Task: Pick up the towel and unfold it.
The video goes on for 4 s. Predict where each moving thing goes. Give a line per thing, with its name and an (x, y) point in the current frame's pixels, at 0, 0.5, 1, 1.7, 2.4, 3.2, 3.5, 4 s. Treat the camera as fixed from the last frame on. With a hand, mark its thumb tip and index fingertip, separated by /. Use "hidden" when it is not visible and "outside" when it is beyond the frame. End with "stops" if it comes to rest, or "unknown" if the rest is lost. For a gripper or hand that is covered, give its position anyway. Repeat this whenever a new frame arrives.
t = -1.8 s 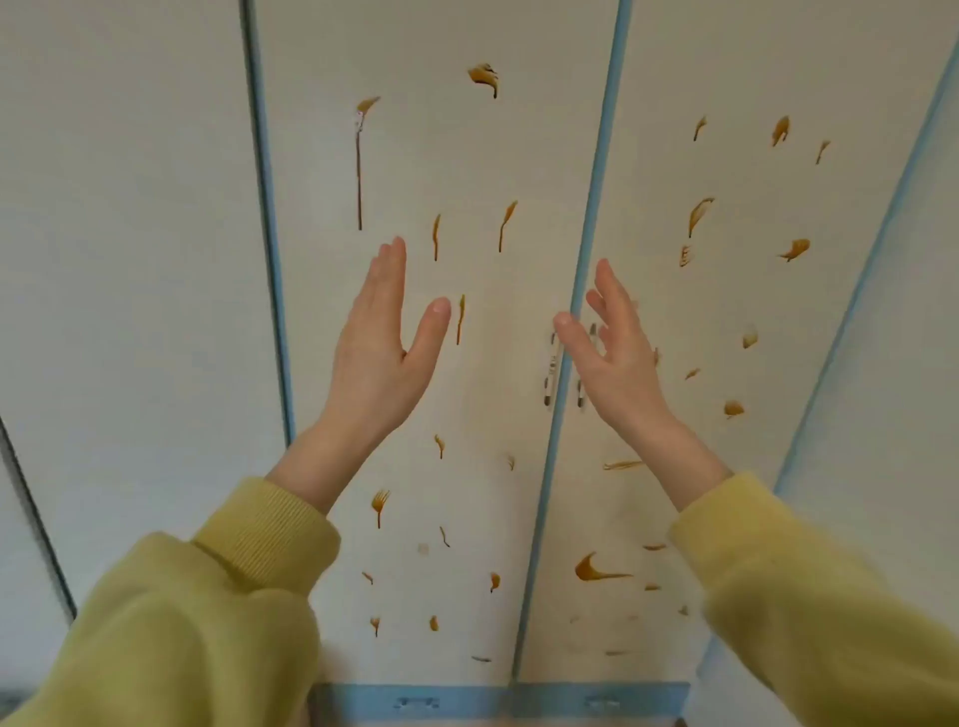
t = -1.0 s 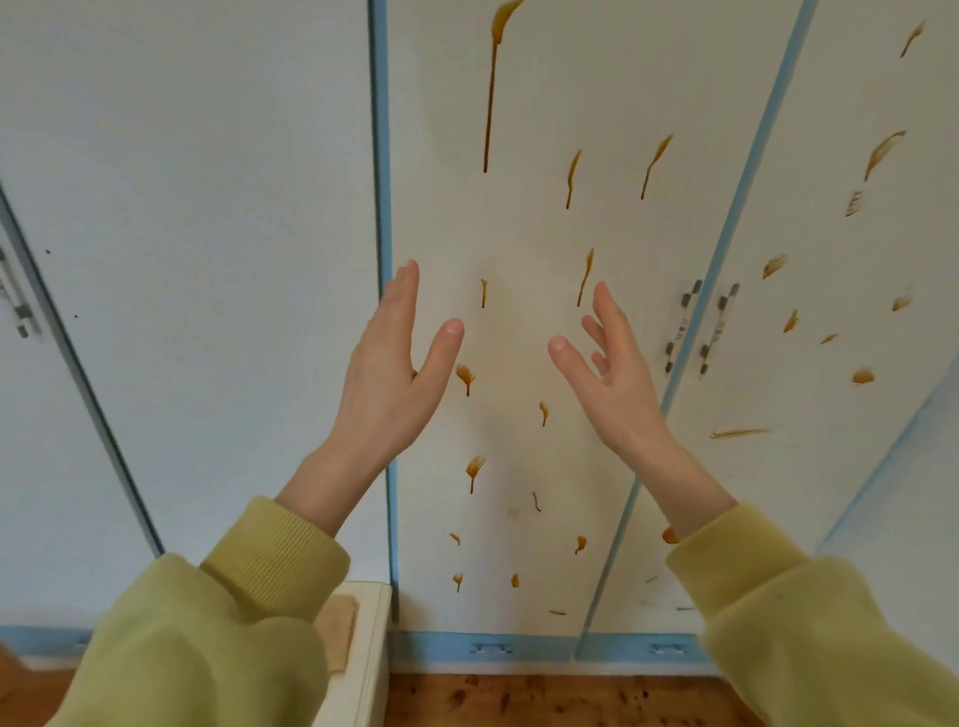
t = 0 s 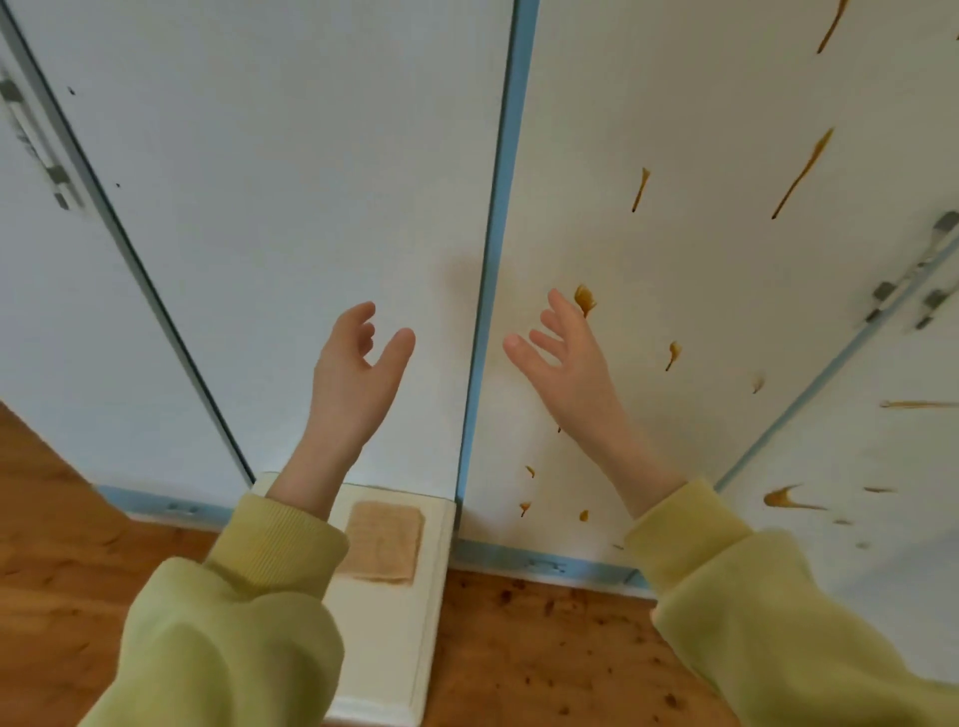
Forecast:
tan ribbed towel: (381, 541) (381, 541) (381, 541) (380, 541) (400, 462) (414, 357) (431, 310) (504, 284)
left hand: (404, 324)/(371, 291) (334, 430)/(314, 398) (352, 494)/(327, 478) (353, 546)/(345, 555) (365, 447)/(349, 453) (441, 247)/(452, 241) (407, 225)/(442, 247) (476, 309)/(480, 292)
right hand: (507, 334)/(548, 286) (411, 437)/(450, 407) (428, 504)/(454, 488) (402, 554)/(417, 557) (427, 424)/(424, 425) (448, 243)/(447, 232) (465, 129)/(472, 132) outside

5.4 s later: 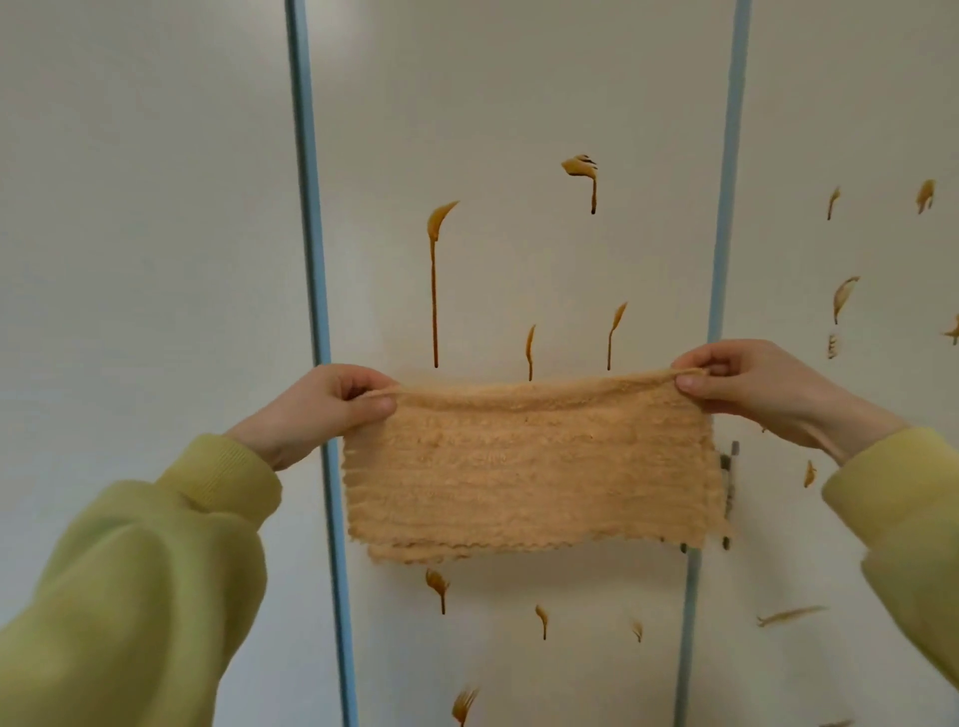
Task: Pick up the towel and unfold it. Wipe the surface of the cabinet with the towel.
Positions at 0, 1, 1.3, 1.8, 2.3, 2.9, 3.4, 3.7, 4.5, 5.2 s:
tan ribbed towel: (532, 468) (498, 374) (524, 340) (517, 199) (523, 187) (518, 185) (524, 186) (539, 236) (482, 193) (443, 317)
left hand: (397, 400)/(411, 397) (391, 307)/(408, 317) (418, 297)/(416, 292) (400, 127)/(394, 120) (386, 124)/(378, 116) (513, 184)/(473, 119) (511, 178)/(480, 126) (535, 233)/(509, 183) (479, 191)/(467, 135) (438, 320)/(424, 271)
right hand: (673, 383)/(668, 376) (629, 318)/(627, 316) (654, 281)/(647, 281) (645, 128)/(646, 120) (634, 110)/(648, 104) (535, 170)/(568, 106) (544, 160)/(547, 108) (549, 220)/(541, 171) (490, 179)/(489, 123) (450, 307)/(445, 261)

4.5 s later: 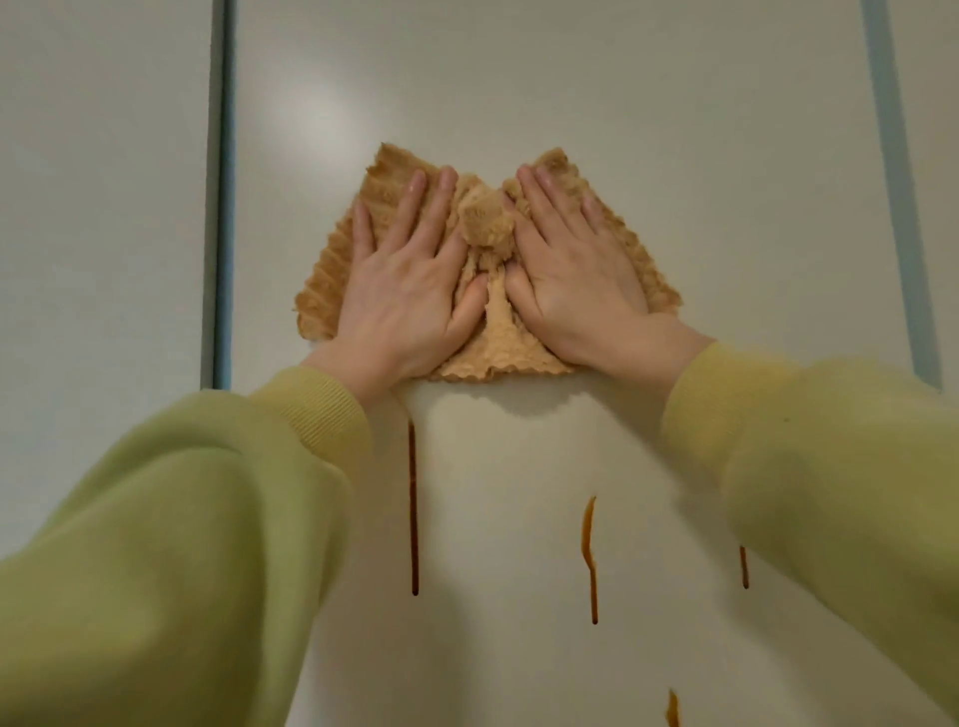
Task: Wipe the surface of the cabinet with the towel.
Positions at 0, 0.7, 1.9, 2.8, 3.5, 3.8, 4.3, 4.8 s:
tan ribbed towel: (491, 276) (429, 480) (774, 475) (607, 551) (543, 692) outside (347, 665) (567, 723)
left hand: (485, 271)/(466, 195) (419, 486)/(398, 401) (755, 489)/(703, 424) (599, 550)/(589, 459) (533, 687)/(524, 584) outside/(509, 688) (349, 662)/(320, 562) (548, 713)/(512, 616)
right hand: (502, 253)/(499, 174) (441, 461)/(433, 384) (782, 461)/(753, 379) (617, 538)/(629, 458) (551, 669)/(556, 579) outside/(539, 687) (365, 647)/(372, 561) (572, 686)/(577, 607)

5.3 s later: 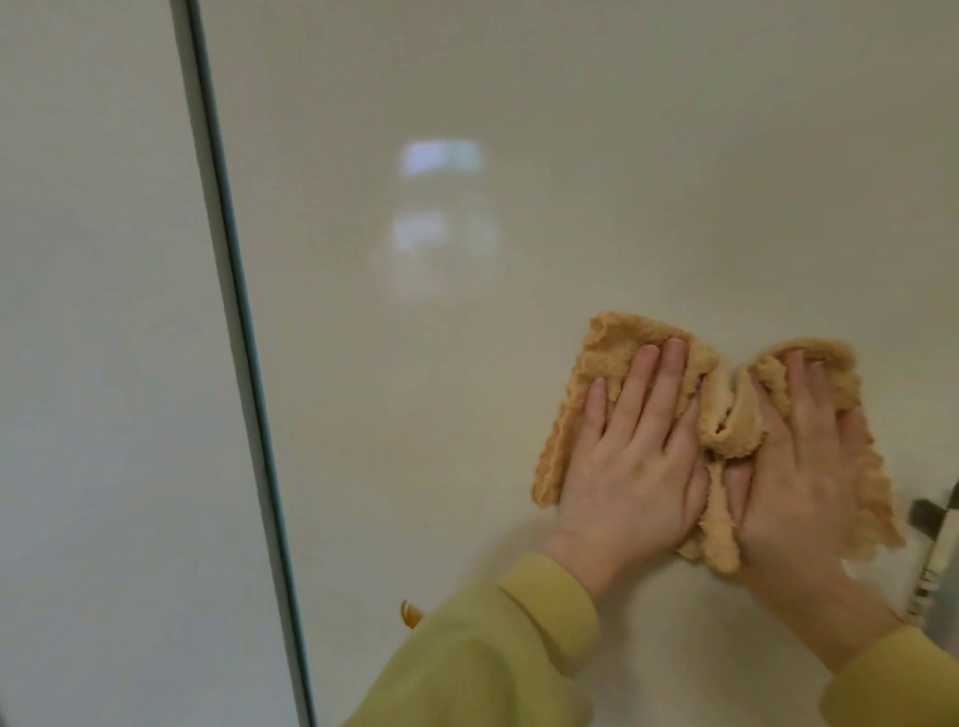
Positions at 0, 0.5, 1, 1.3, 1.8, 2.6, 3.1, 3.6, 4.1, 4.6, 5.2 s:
tan ribbed towel: (719, 450) (648, 571) (382, 502) (386, 501) (592, 574) (717, 697) (565, 621) (533, 687) outside (409, 642) (656, 691)
left hand: (696, 438)/(686, 368) (637, 561)/(638, 488) (395, 497)/(375, 425) (392, 493)/(365, 423) (583, 571)/(570, 493) (710, 694)/(710, 620) (560, 616)/(559, 548) (529, 713)/(508, 629) outside/(471, 725) (398, 661)/(358, 573) (643, 682)/(611, 618)
right hand: (735, 424)/(762, 365) (666, 556)/(677, 495) (394, 487)/(404, 432) (405, 495)/(405, 441) (604, 556)/(596, 498) (733, 688)/(737, 629) (571, 613)/(588, 552) (551, 697)/(560, 628) outside (412, 651)/(404, 603) outside/(697, 635)

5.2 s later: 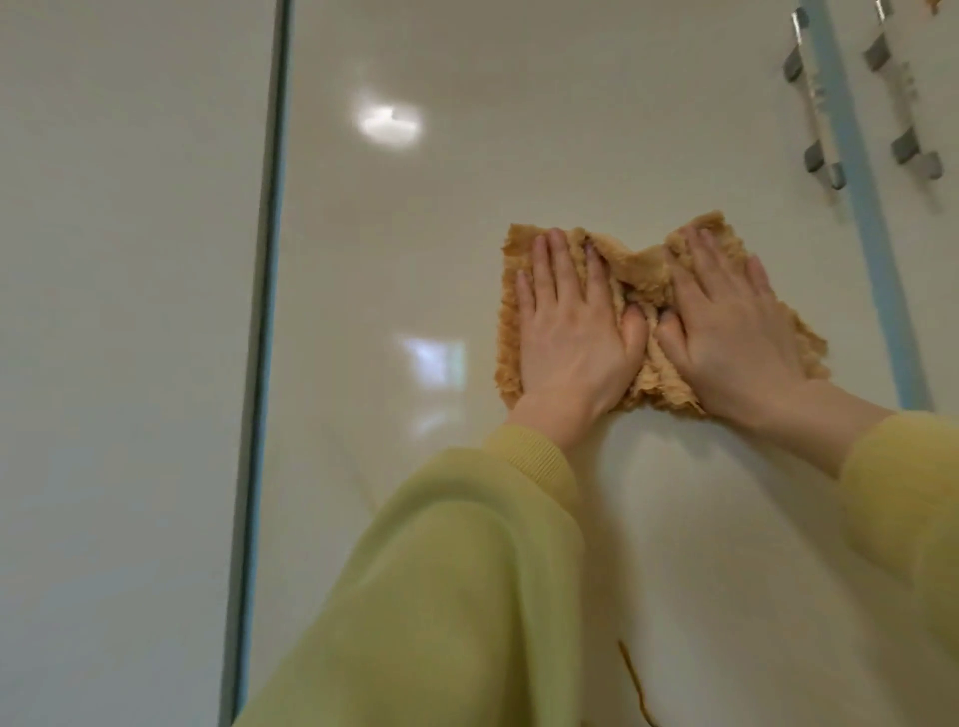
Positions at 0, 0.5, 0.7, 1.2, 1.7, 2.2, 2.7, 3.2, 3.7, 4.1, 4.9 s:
tan ribbed towel: (649, 318) (749, 436) (758, 617) (567, 568) (373, 530) (412, 684) outside (461, 620) (675, 562) (695, 574) outside
left hand: (632, 301)/(585, 237) (744, 425)/(699, 344) (749, 614)/(719, 509) (557, 563)/(547, 466) (365, 531)/(321, 458) (410, 682)/(360, 611) (357, 720)/(329, 636) (460, 620)/(415, 544) (652, 561)/(578, 480) (694, 588)/(616, 527) outside
right hand: (656, 307)/(669, 242) (772, 434)/(779, 364) (771, 615)/(780, 537) (579, 569)/(599, 497) (380, 529)/(387, 472) (432, 683)/(421, 608) outside/(358, 668) (481, 618)/(461, 556) (687, 549)/(665, 475) (722, 571)/(700, 499) outside

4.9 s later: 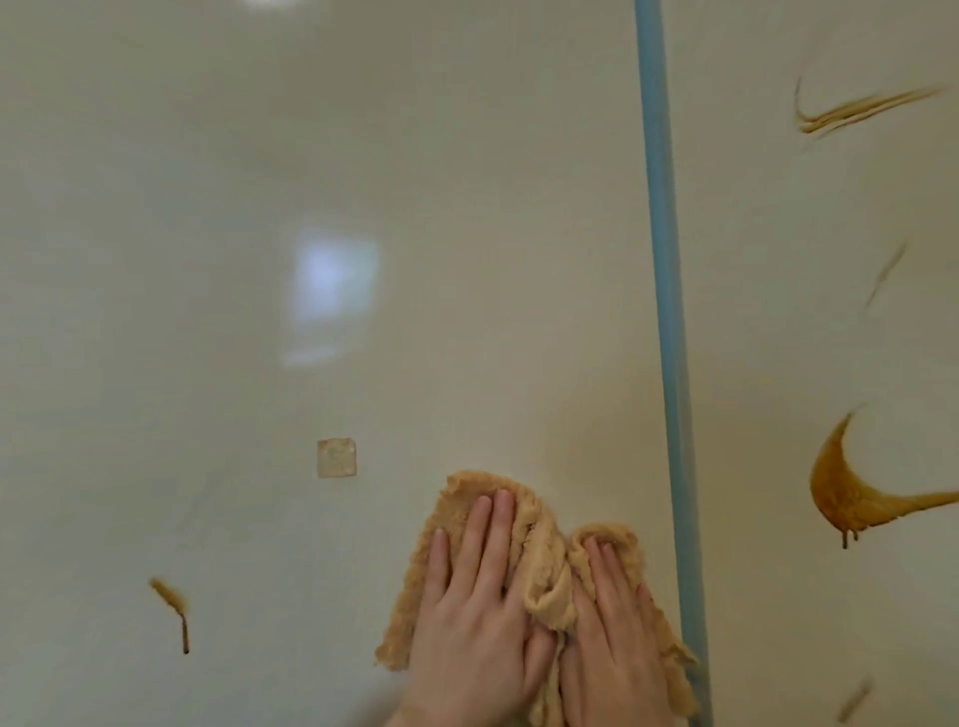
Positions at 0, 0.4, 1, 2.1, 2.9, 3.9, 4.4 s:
tan ribbed towel: (547, 600) (364, 639) (158, 606) (548, 572) outside outside outside
left hand: (553, 616)/(531, 515) (359, 629)/(357, 532) (168, 608)/(162, 504) (527, 599)/(510, 512) outside/(265, 655) outside outside
right hand: (571, 607)/(575, 534) (388, 632)/(386, 573) (199, 611)/(199, 543) (566, 551)/(576, 467) (315, 716)/(303, 670) outside outside

